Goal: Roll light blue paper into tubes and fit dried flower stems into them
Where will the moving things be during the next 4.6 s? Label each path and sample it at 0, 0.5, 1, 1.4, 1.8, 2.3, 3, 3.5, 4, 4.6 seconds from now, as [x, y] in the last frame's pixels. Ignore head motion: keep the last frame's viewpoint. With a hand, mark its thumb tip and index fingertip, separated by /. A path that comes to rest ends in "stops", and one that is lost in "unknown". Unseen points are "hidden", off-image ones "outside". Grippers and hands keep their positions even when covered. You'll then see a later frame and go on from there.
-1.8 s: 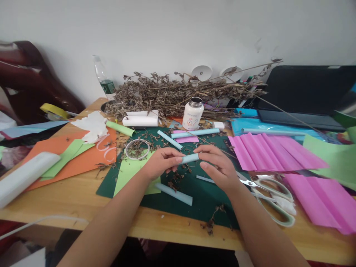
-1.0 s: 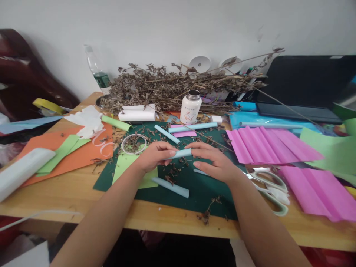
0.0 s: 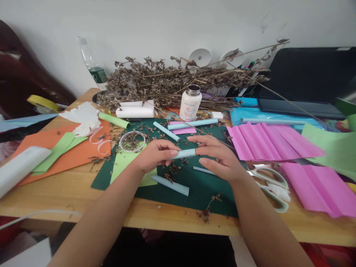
light blue paper tube: [182, 154] [184, 150] [172, 133] [161, 130] [163, 131] [165, 132] [169, 140] [174, 144] [175, 143] [177, 144]
small dried flower sprig: hidden hidden hidden hidden hidden [165, 178] [192, 148] [191, 146] [192, 144] [195, 143]
left hand: [178, 153]/[180, 154] [178, 150]/[180, 149] [159, 134]/[160, 133] [149, 131]/[149, 133] [152, 132]/[152, 133] [153, 133]/[153, 134] [156, 138]/[156, 138] [161, 140]/[161, 141] [162, 141]/[162, 140] [165, 142]/[165, 142]
right hand: [199, 159]/[191, 157] [194, 156]/[190, 150] [207, 143]/[198, 139] [172, 179]/[165, 174] [170, 181]/[163, 176] [167, 179]/[166, 180] [194, 146]/[192, 149] [193, 146]/[192, 145] [194, 145]/[195, 144] [196, 145]/[198, 140]

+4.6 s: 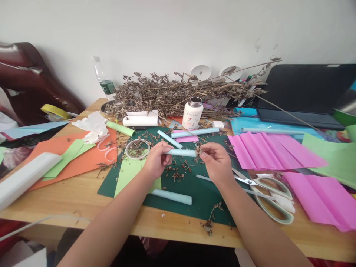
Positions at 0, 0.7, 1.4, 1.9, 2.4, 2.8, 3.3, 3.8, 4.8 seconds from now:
small dried flower sprig: [199, 152] [201, 152] [197, 157] [195, 159] [195, 159] [195, 162] [195, 152] [200, 150] [200, 151]
right hand: [199, 153]/[201, 148] [204, 153]/[206, 151] [201, 158]/[203, 157] [200, 158]/[200, 161] [202, 159]/[198, 161] [200, 159]/[200, 162] [198, 155]/[197, 162] [203, 151]/[201, 159] [201, 153]/[205, 164]

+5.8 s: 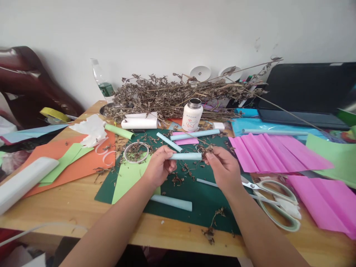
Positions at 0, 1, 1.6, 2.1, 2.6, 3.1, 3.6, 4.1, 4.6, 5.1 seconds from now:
small dried flower sprig: [206, 151] [203, 162] [200, 162] [199, 159] [198, 156] [199, 156] hidden hidden hidden hidden
left hand: [173, 153]/[170, 155] [170, 154]/[169, 155] [169, 154]/[168, 155] [169, 154]/[168, 155] [169, 152]/[167, 153] [169, 153]/[167, 154] [170, 153]/[169, 154] [172, 152]/[169, 155] [175, 152]/[170, 155] [185, 167]/[191, 153]
right hand: [208, 154]/[205, 158] [201, 164]/[205, 172] [199, 162]/[197, 173] [198, 160]/[201, 158] [201, 161]/[194, 158] [201, 158]/[201, 156] [201, 157]/[199, 160] [201, 160]/[197, 161] [203, 157]/[199, 163] [194, 166]/[189, 164]

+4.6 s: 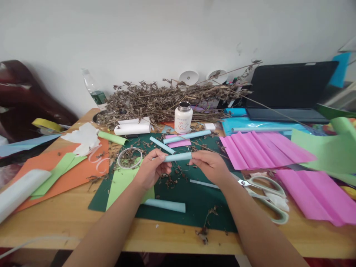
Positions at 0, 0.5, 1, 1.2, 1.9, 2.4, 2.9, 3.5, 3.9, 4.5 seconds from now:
light blue paper tube: [177, 157] [177, 164] hidden hidden hidden hidden [167, 178] [164, 182] [164, 172] [169, 162]
left hand: [165, 155]/[162, 159] [176, 170]/[182, 155] [176, 170]/[178, 167] [176, 170]/[176, 170] [160, 162]/[166, 162] [174, 169]/[175, 170] [172, 185]/[176, 162] [172, 190]/[174, 182] [155, 178]/[162, 166] [158, 157]/[162, 155]
right hand: [193, 159]/[190, 165] [185, 167]/[180, 166] [184, 165]/[180, 165] [183, 167]/[180, 168] [195, 157]/[191, 159] [186, 165]/[183, 166] [182, 169]/[178, 163] [167, 188]/[166, 159] [166, 186]/[164, 183] [176, 172]/[165, 159]

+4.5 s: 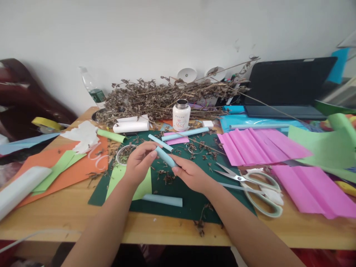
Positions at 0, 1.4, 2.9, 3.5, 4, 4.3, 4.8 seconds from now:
light blue paper tube: [166, 158] [172, 160] [167, 157] [162, 146] [213, 185] [206, 190] [206, 193]
long translucent glue stick: [236, 187] [236, 187] [236, 187] [207, 180] hidden hidden hidden
left hand: [155, 153]/[159, 151] [161, 151]/[157, 154] [157, 146]/[153, 151] [150, 142]/[144, 137] [217, 192]/[221, 188] [221, 200]/[217, 188] [222, 195]/[209, 198]
right hand: [173, 168]/[163, 155] [180, 173]/[169, 156] [181, 166]/[173, 159] [211, 180]/[210, 180] unknown

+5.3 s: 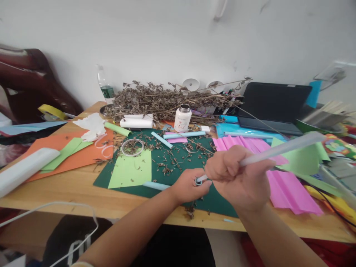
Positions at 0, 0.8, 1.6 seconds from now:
long translucent glue stick: [250, 159] [211, 165] [229, 167]
left hand: [209, 183]/[205, 187] [211, 187]/[214, 184] [211, 187]/[213, 185]
right hand: [273, 160]/[238, 180] [216, 167]/[206, 180] [232, 165]/[221, 184]

